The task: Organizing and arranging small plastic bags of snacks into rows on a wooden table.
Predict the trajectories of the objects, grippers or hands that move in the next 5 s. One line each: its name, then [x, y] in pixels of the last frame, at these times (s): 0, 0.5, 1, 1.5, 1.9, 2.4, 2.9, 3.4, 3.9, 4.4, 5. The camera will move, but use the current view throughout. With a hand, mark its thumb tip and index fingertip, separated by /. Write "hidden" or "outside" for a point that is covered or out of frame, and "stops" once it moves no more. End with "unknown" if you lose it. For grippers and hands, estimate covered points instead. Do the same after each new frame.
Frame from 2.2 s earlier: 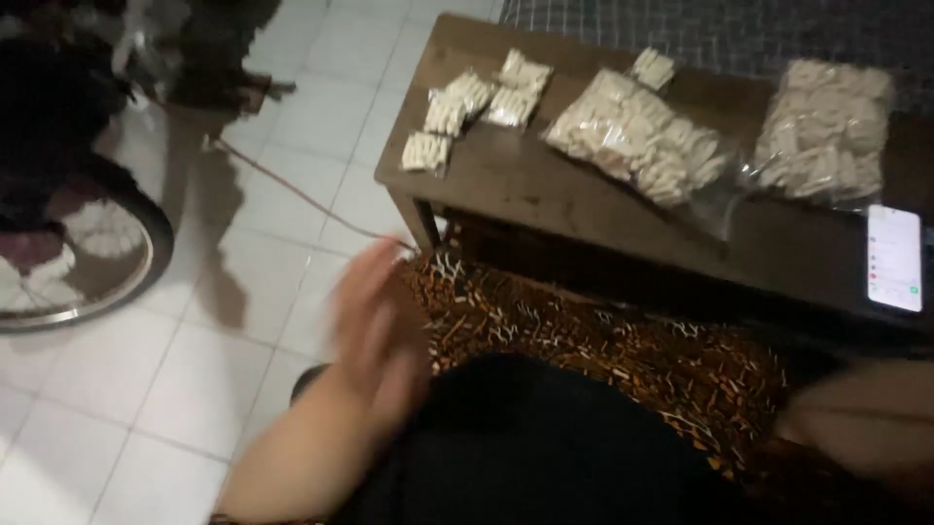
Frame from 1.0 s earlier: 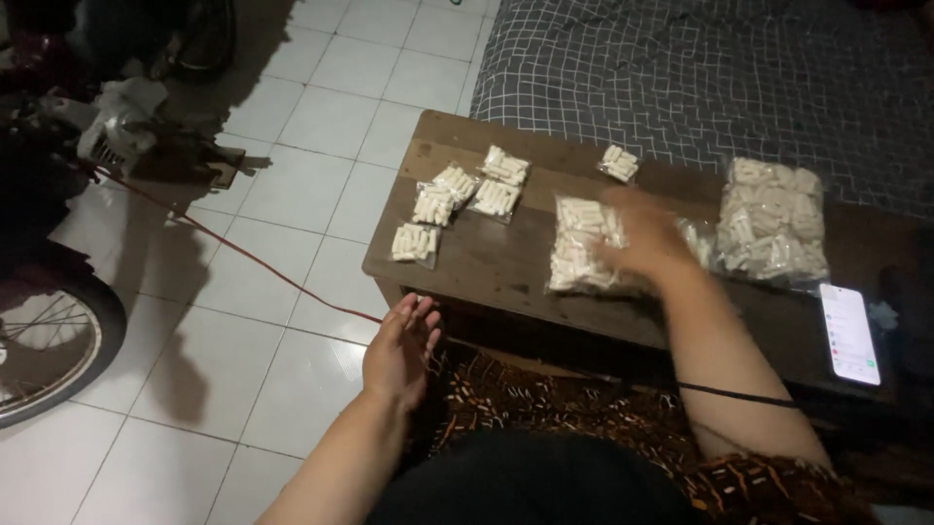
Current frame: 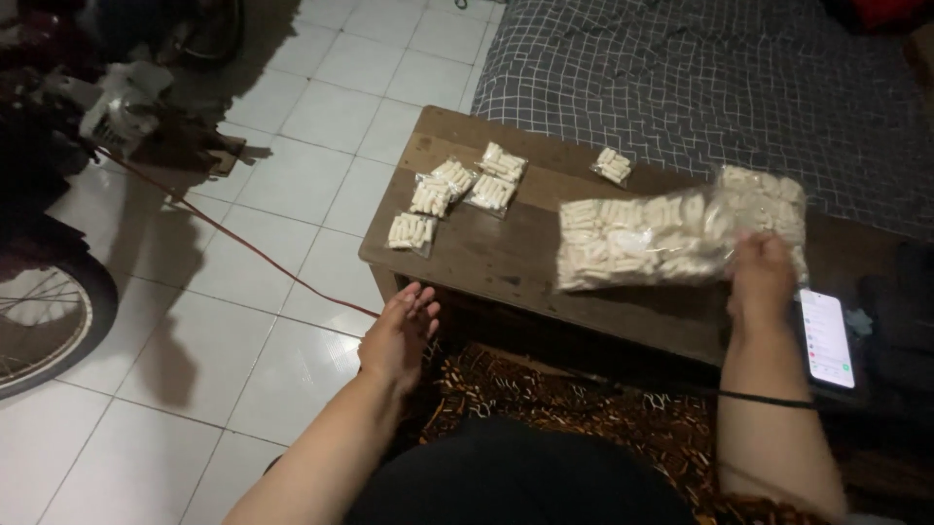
large clear bag of white snacks: [647, 239] [744, 228] [718, 230] stops
small bag of white snacks: [613, 165] [613, 165] [613, 165] [603, 162] [589, 191] [568, 236] [581, 249] [533, 274] [469, 341] [452, 329] [466, 351]
small bag of white snacks: [412, 230] [412, 230] [412, 230] [412, 230] [412, 230] [455, 243] [488, 261] stops
small bag of white snacks: [430, 197] [430, 197] [430, 197] [430, 197] [430, 197] [476, 204] [510, 230] stops
small bag of white snacks: [454, 178] [454, 178] [454, 178] [454, 178] [454, 178] [499, 187] [523, 205] stops
left hand: [411, 299]/[418, 286] [414, 301]/[421, 290] [416, 304]/[422, 293] [409, 290]/[413, 280] [425, 297]/[431, 288] [415, 292]/[423, 283] [425, 299]/[431, 288] [442, 305]/[447, 289] [471, 336]/[471, 315] [459, 329]/[446, 305] [485, 374]/[473, 340]
right hand: [748, 235]/[740, 247] [858, 210]/[857, 216] [810, 192]/[852, 175] [579, 176]/[604, 158] [474, 201]/[498, 162] [443, 246]/[453, 211] [565, 264]/[582, 222] [554, 259]/[546, 245] [490, 320]/[487, 315] [498, 343]/[501, 277] [500, 319]/[495, 306]

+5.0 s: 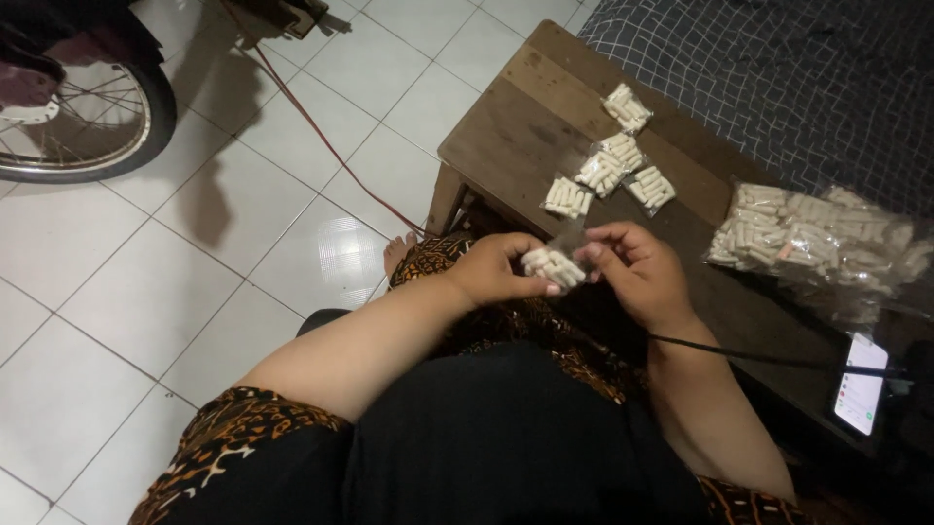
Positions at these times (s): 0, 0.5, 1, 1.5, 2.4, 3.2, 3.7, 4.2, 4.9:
left hand: [553, 296]/[548, 261] [556, 280]/[550, 237] [548, 246]/[546, 237] [546, 252]/[550, 238] [552, 276]/[553, 234] [554, 267]/[554, 232] stops
right hand: [591, 247]/[588, 232] [576, 254]/[574, 241] [573, 245]/[568, 241] [568, 249]/[559, 242] [557, 268]/[564, 244] [566, 270]/[566, 247] [573, 278]/[556, 255] [561, 275]/[559, 256] [574, 262]/[593, 203]

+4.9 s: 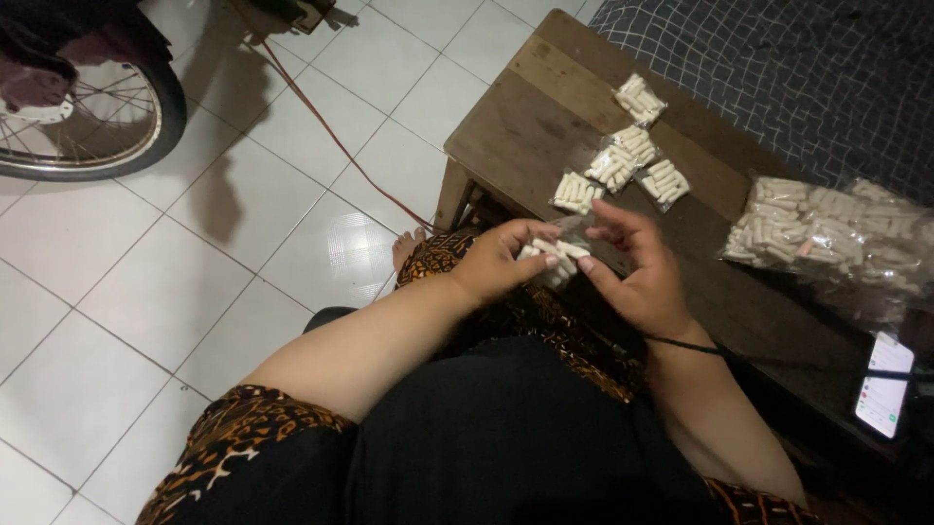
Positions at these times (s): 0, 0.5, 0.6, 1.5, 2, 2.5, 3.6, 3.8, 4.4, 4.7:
small bag of white snacks: [552, 260] [545, 259] [546, 258] [551, 270] [552, 273] [555, 279] [579, 229] [637, 221] stops
left hand: [559, 267]/[562, 234] [553, 247]/[553, 236] [557, 248]/[557, 238] [549, 242]/[561, 226] [542, 253]/[559, 243] [546, 261]/[560, 264] [532, 225]/[534, 219] [535, 226]/[529, 214] [543, 234]/[536, 221] [544, 237]/[537, 222]
right hand: [581, 261]/[601, 201] [563, 256]/[562, 244] [568, 251]/[568, 244] [574, 254]/[574, 241] [589, 263]/[585, 256] [593, 266]/[586, 280] [593, 242]/[599, 221] [663, 216]/[668, 207] [605, 238]/[625, 207] [620, 222]/[630, 193]

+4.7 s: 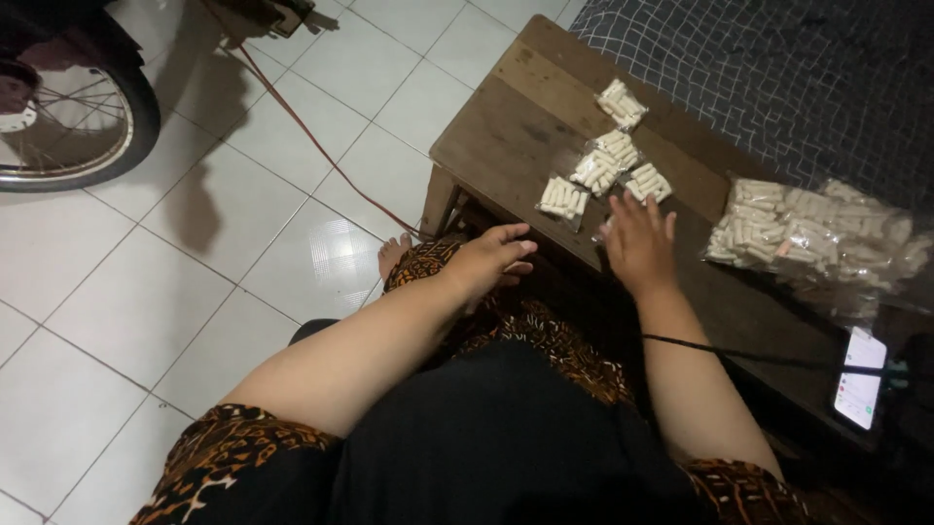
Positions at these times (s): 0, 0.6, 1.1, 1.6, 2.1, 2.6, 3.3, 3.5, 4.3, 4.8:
small bag of white snacks: [562, 200] [556, 202] [548, 276] [539, 279] [543, 274] [534, 235] [534, 276] [536, 276] [540, 278] [544, 284]
left hand: [530, 244]/[523, 228] [529, 242]/[524, 227] [536, 252]/[521, 223] [530, 257]/[539, 244] [531, 252]/[538, 240] [510, 227]/[514, 214] [532, 256]/[532, 243] [535, 256]/[535, 246] [529, 248]/[539, 233] [534, 262]/[549, 252]
right hand: [605, 227]/[613, 198] [557, 229]/[564, 197] [565, 267]/[552, 238] [575, 256]/[571, 253] [571, 261]/[569, 261] [579, 288]/[593, 196] [553, 262]/[554, 230] [558, 257]/[555, 241] [570, 258]/[570, 246] [578, 272]/[571, 273]

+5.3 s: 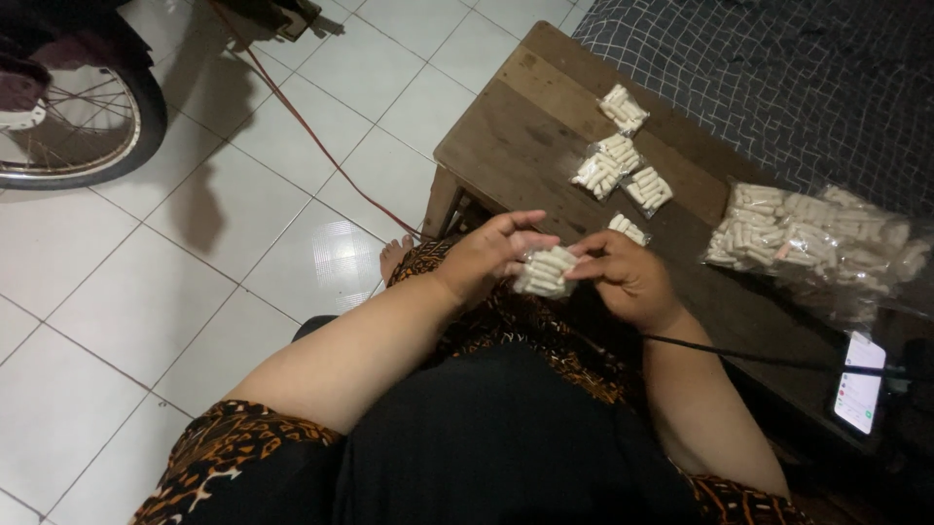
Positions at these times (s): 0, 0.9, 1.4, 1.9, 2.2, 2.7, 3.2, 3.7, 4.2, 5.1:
small bag of white snacks: [546, 271] [550, 251] [592, 227] [668, 247] [663, 258] stops
small bag of white snacks: [648, 188] [648, 188] [648, 188] [648, 188] [648, 188] [646, 180] [660, 186] [544, 275] [546, 302] [543, 262]
left hand: [529, 241]/[544, 214] [549, 270]/[544, 238] [535, 244]/[529, 217] [533, 243]/[534, 226] [531, 240]/[528, 224] [534, 244]/[533, 228] [532, 246]/[527, 225] [545, 270]/[546, 236] [548, 294]/[555, 243] [537, 269]/[539, 233]
right hand: [586, 267]/[569, 276] [560, 267]/[556, 237] [606, 240]/[609, 214] [678, 253]/[681, 234] [674, 265]/[676, 245] [651, 214]/[666, 190] [679, 208]/[678, 192] [572, 269]/[572, 227] [565, 279]/[559, 273] [605, 236]/[607, 236]

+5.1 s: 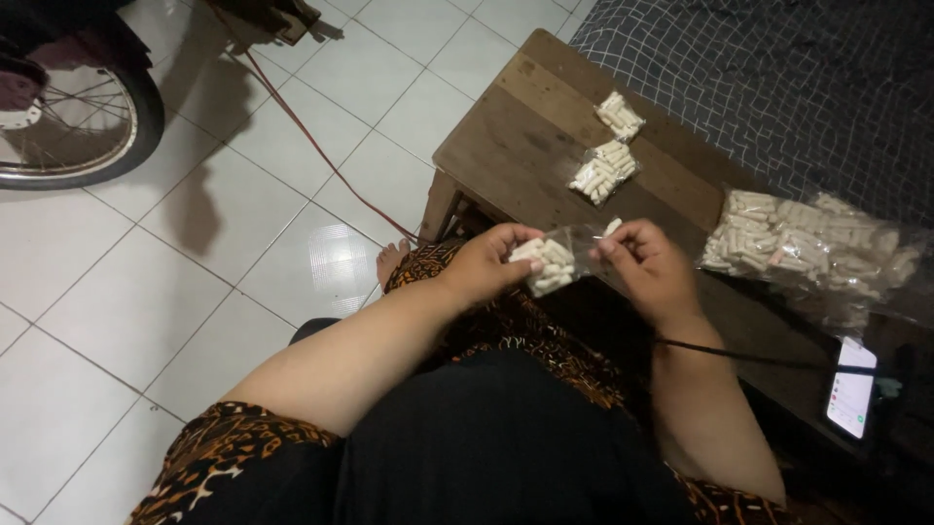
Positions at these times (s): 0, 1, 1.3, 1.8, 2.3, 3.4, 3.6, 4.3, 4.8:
small bag of white snacks: [546, 264] [545, 276] [541, 277] [541, 284] [550, 292] [542, 276] [542, 275] [542, 277] [661, 244]
left hand: [537, 272]/[538, 238] [543, 255]/[542, 245] [540, 252]/[538, 245] [543, 255]/[544, 245] [538, 265]/[553, 252] [533, 260]/[534, 219] [532, 251]/[533, 227] [542, 278]/[546, 245] [497, 213]/[515, 208]
right hand: [604, 240]/[606, 240] [567, 259]/[562, 242] [569, 252]/[561, 243] [561, 267]/[559, 251] [580, 284]/[569, 269] [569, 307]/[560, 272] [568, 287]/[560, 270] [558, 270]/[557, 247] [683, 236]/[689, 216]

